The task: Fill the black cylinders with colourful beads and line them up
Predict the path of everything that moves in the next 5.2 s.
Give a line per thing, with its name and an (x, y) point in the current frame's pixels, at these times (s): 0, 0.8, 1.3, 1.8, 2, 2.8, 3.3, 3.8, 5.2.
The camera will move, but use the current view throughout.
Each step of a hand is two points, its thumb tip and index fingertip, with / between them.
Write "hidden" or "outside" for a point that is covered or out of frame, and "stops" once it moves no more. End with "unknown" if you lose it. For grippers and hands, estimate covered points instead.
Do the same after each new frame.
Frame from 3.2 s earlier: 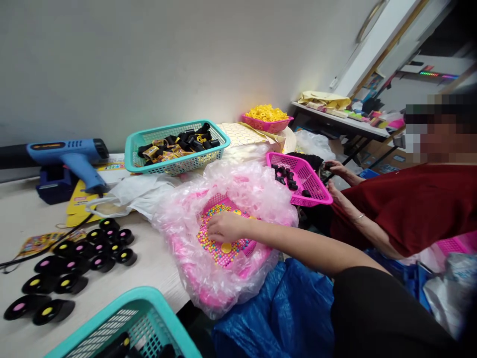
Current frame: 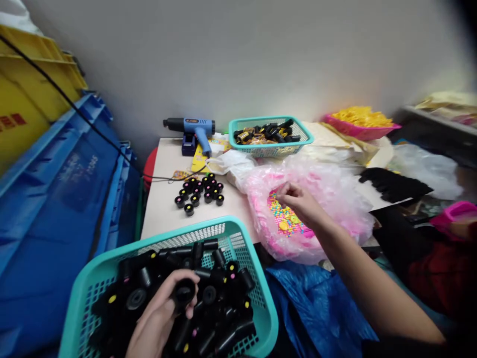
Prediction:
black cylinder: (184, 292) (198, 303) (162, 294) (147, 205) (165, 207) (173, 210) (173, 210) hidden hidden
black cylinder: hidden hidden hidden (215, 282) (232, 200) (222, 197) (222, 197) hidden hidden
black cylinder: hidden hidden hidden hidden hidden hidden (167, 233) (180, 213) (181, 198)
black cylinder: hidden hidden hidden hidden hidden hidden (235, 199) (224, 206) (217, 198)
left hand: (178, 290)/(193, 283) (200, 310)/(208, 292) (168, 292)/(174, 296) (160, 205)/(156, 203) (171, 216)/(169, 209) (183, 286)/(189, 275) (167, 236)/(162, 225) (181, 221)/(187, 207) (199, 256)/(208, 254)
right hand: (273, 198)/(274, 201) (194, 309)/(204, 283) (234, 264)/(236, 262) (219, 294)/(211, 279) (231, 213)/(224, 205) (200, 287)/(202, 268) (237, 203)/(230, 200) (226, 216)/(209, 189) (224, 275)/(212, 259)

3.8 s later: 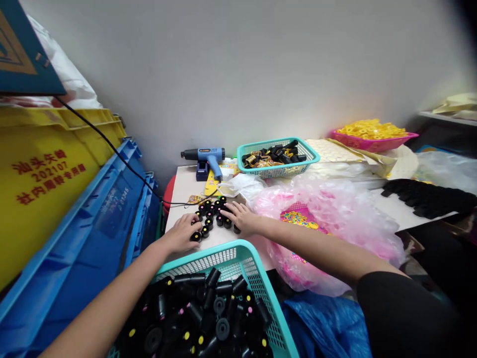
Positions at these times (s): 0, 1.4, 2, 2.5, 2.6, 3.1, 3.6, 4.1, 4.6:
black cylinder: (196, 236) (197, 222) hidden hidden hidden hidden hidden hidden hidden
black cylinder: (237, 228) (230, 221) hidden hidden hidden hidden hidden hidden hidden
black cylinder: hidden hidden (209, 263) (197, 230) (200, 225) (202, 229) (202, 229) hidden hidden
black cylinder: hidden hidden hidden hidden (223, 285) (214, 232) (215, 231) hidden hidden
black cylinder: hidden hidden hidden hidden hidden hidden hidden (173, 241) (193, 228)
black cylinder: hidden hidden hidden hidden hidden hidden hidden (219, 243) (207, 228)
left hand: (197, 245)/(202, 230) (214, 282)/(223, 280) (214, 266)/(222, 264) (198, 238)/(200, 230) (200, 235)/(202, 223) (200, 298)/(205, 295) (197, 289)/(211, 277) (182, 244)/(176, 236) (194, 235)/(192, 215)
right hand: (239, 239)/(223, 212) (240, 305)/(227, 286) (226, 230)/(218, 225) (222, 287)/(227, 277) (226, 298)/(223, 281) (216, 234)/(209, 232) (234, 299)/(229, 292) (221, 252)/(208, 243) (208, 228)/(204, 224)

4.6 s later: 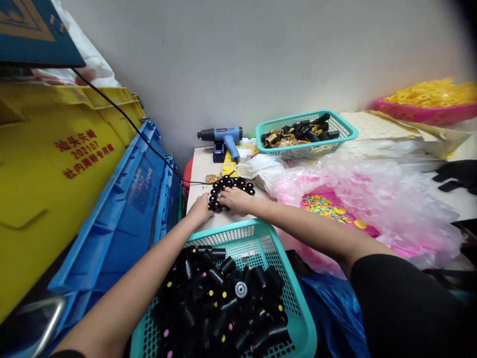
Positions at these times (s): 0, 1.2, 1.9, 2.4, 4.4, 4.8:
black cylinder: hidden (193, 215) (199, 214) (205, 208) stops
left hand: (213, 213)/(210, 194) (193, 221)/(202, 209) (203, 220)/(205, 211) (205, 214)/(201, 193) unknown
right hand: (226, 206)/(222, 203) (232, 211)/(221, 205) (237, 262)/(232, 262) (239, 235)/(221, 228) (296, 210)/(297, 205) (305, 201)/(306, 208)

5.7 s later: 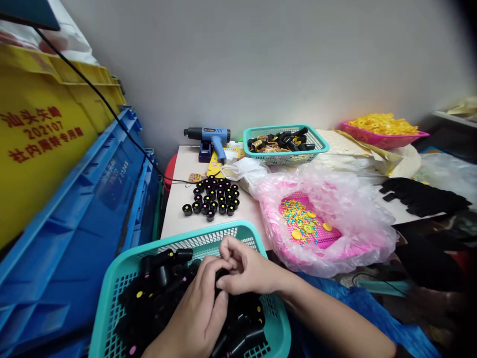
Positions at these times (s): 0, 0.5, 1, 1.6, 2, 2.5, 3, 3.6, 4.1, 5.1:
black cylinder: (221, 278) (213, 279) (200, 277) (187, 254) (179, 220) (190, 207) hidden hidden hidden hidden
black cylinder: hidden hidden hidden hidden hidden (214, 258) (221, 199) hidden hidden hidden
black cylinder: hidden hidden hidden hidden hidden hidden hidden (171, 257) (182, 218) hidden
black cylinder: hidden hidden hidden hidden hidden hidden hidden hidden (216, 277) (178, 212)
left hand: (221, 287)/(230, 263) (216, 273)/(225, 272) (197, 266)/(202, 276) (180, 239)/(181, 245) (187, 227)/(184, 219) (194, 211)/(192, 207) (186, 214)/(185, 216) (172, 272)/(184, 251) (186, 218)/(186, 213) (173, 272)/(185, 259)
right hand: (217, 290)/(227, 261) (224, 277)/(225, 262) (220, 279)/(216, 269) (237, 237)/(232, 233) (220, 278)/(209, 273) (217, 272)/(207, 255) (220, 209)/(209, 199) (190, 220)/(190, 221) (218, 284)/(202, 278) (179, 213)/(181, 210)

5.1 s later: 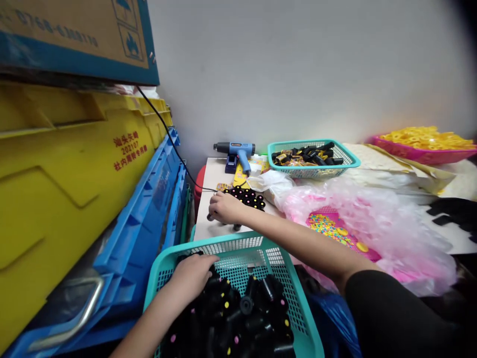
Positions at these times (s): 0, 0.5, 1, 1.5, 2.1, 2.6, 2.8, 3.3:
black cylinder: (211, 217) (218, 217) (221, 217) hidden hidden hidden hidden hidden
black cylinder: hidden hidden (195, 290) (200, 225) (213, 212) (212, 215) (212, 215) hidden
black cylinder: hidden hidden hidden (239, 239) (268, 213) (269, 215) (269, 215) hidden
black cylinder: hidden hidden hidden hidden hidden (226, 278) (243, 231) (247, 220)
black cylinder: hidden hidden hidden hidden hidden hidden (198, 262) (214, 223)
left hand: (208, 270)/(217, 260) (213, 269)/(215, 262) (197, 296)/(207, 276) (199, 230)/(203, 218) (214, 212)/(209, 197) (196, 268)/(203, 263) (199, 269)/(202, 267) (216, 224)/(215, 219)
right hand: (212, 217)/(213, 215) (218, 213)/(219, 214) (226, 286)/(213, 276) (246, 245)/(229, 236) (269, 213)/(264, 202) (237, 291)/(226, 279) (249, 241)/(239, 228) (249, 224)/(243, 219)

